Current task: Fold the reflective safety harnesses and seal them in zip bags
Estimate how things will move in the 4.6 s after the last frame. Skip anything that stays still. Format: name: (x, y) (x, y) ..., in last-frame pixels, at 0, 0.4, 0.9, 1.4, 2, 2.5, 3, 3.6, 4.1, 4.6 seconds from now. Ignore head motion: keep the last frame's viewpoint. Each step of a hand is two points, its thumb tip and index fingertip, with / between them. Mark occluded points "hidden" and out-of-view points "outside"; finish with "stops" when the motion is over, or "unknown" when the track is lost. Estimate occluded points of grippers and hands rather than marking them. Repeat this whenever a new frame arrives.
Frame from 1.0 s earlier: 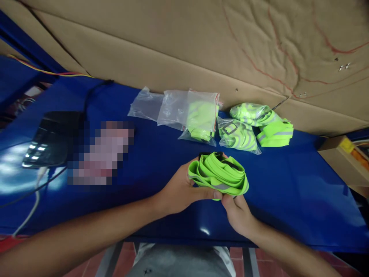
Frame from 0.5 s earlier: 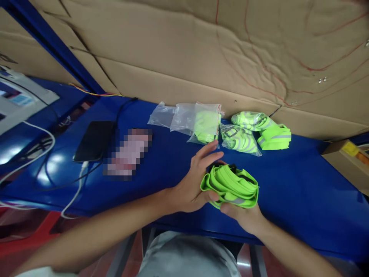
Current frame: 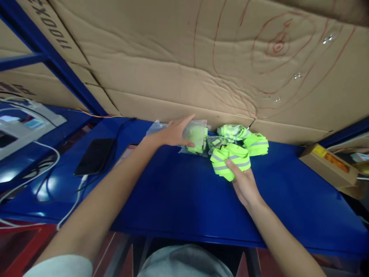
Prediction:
neon reflective safety harness: (230, 161) (234, 160) (217, 174) (218, 180) (219, 180) (216, 187) (211, 188) (212, 193) (207, 183) (205, 181)
clear zip bag: (190, 134) (200, 160) (178, 164) (176, 170) (179, 172) (177, 173) (175, 177) (176, 184) (172, 178) (173, 178)
left hand: (196, 145)/(194, 114) (204, 178)/(206, 140) (203, 193)/(208, 152) (204, 200)/(205, 160) (204, 203)/(207, 160) (205, 208)/(207, 164) (202, 202)/(205, 167) (203, 211)/(209, 169) (196, 192)/(209, 163) (205, 190)/(207, 158)
right hand: (227, 158)/(227, 148) (232, 157)/(231, 146) (211, 172)/(209, 161) (216, 179)/(214, 166) (214, 176)/(215, 164) (211, 181)/(210, 172) (204, 187)/(207, 175) (206, 183)/(205, 175) (202, 185)/(210, 169) (205, 183)/(212, 167)

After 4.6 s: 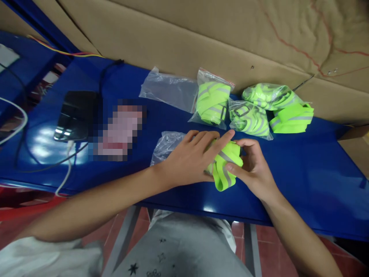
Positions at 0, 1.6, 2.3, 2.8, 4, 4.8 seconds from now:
neon reflective safety harness: (225, 163) hidden (213, 190) (210, 190) (209, 180) (205, 194)
clear zip bag: (182, 155) hidden (215, 185) (213, 184) (214, 172) (208, 188)
left hand: (221, 172)/(232, 135) (241, 216)/(271, 170) (225, 161)/(218, 159) (219, 149)/(220, 154) (214, 137)/(205, 145) (222, 162)/(218, 163)

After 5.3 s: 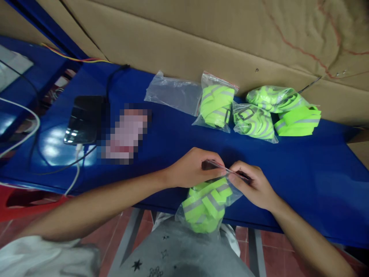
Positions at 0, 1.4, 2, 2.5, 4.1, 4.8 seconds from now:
neon reflective safety harness: (206, 205) (209, 204) (212, 197) (206, 200) (191, 88) (191, 88)
clear zip bag: (209, 199) (211, 199) (215, 192) (209, 195) (199, 87) (199, 87)
clear zip bag: (174, 93) (174, 93) (174, 93) (174, 93) hidden (215, 178)
left hand: (228, 173)/(225, 173) (228, 171)/(226, 173) (226, 167)/(228, 166) (225, 164)/(226, 163) (214, 152)/(216, 149) (226, 202)/(238, 172)
right hand: (228, 176)/(229, 180) (229, 175)/(230, 174) (238, 170)/(240, 170) (233, 172)/(231, 171) unknown

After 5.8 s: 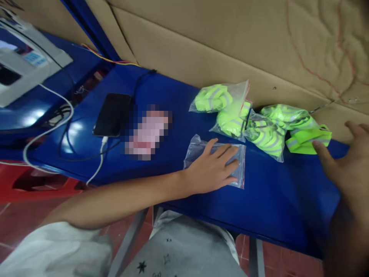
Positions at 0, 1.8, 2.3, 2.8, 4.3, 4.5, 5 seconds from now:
clear zip bag: (216, 162) (204, 142) stops
neon reflective safety harness: (309, 139) (276, 180) (257, 183) (264, 187) (287, 183) (269, 181) (276, 186)
left hand: (235, 177)/(235, 162) (252, 191)/(250, 172) (249, 192)/(247, 176) (234, 199)/(251, 184) (235, 173)/(251, 141) (239, 181)/(250, 164) (230, 176)/(238, 177)
right hand: (307, 141)/(341, 122) (283, 160)/(300, 150) unknown

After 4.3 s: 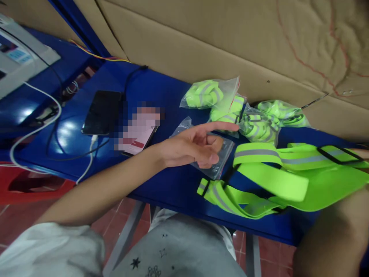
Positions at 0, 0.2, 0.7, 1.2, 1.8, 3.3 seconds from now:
neon reflective safety harness: (283, 178) (265, 177) (270, 181) (265, 192) (270, 187) (268, 192)
left hand: (221, 168)/(240, 136) (229, 177)/(241, 159) (223, 172)/(231, 173) (232, 181)/(248, 177) (207, 126)/(194, 93) (222, 165)/(227, 170)
right hand: (319, 157)/(326, 153) (284, 170)/(286, 146) (266, 172)/(268, 164) (250, 180)/(239, 172) (272, 173)/(261, 154) unknown

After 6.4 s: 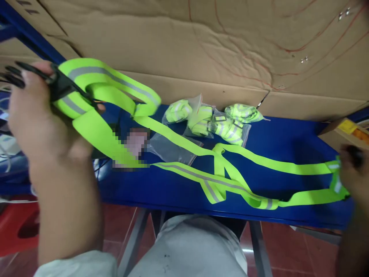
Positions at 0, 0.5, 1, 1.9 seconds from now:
neon reflective safety harness: hidden hidden (182, 158) (198, 161)

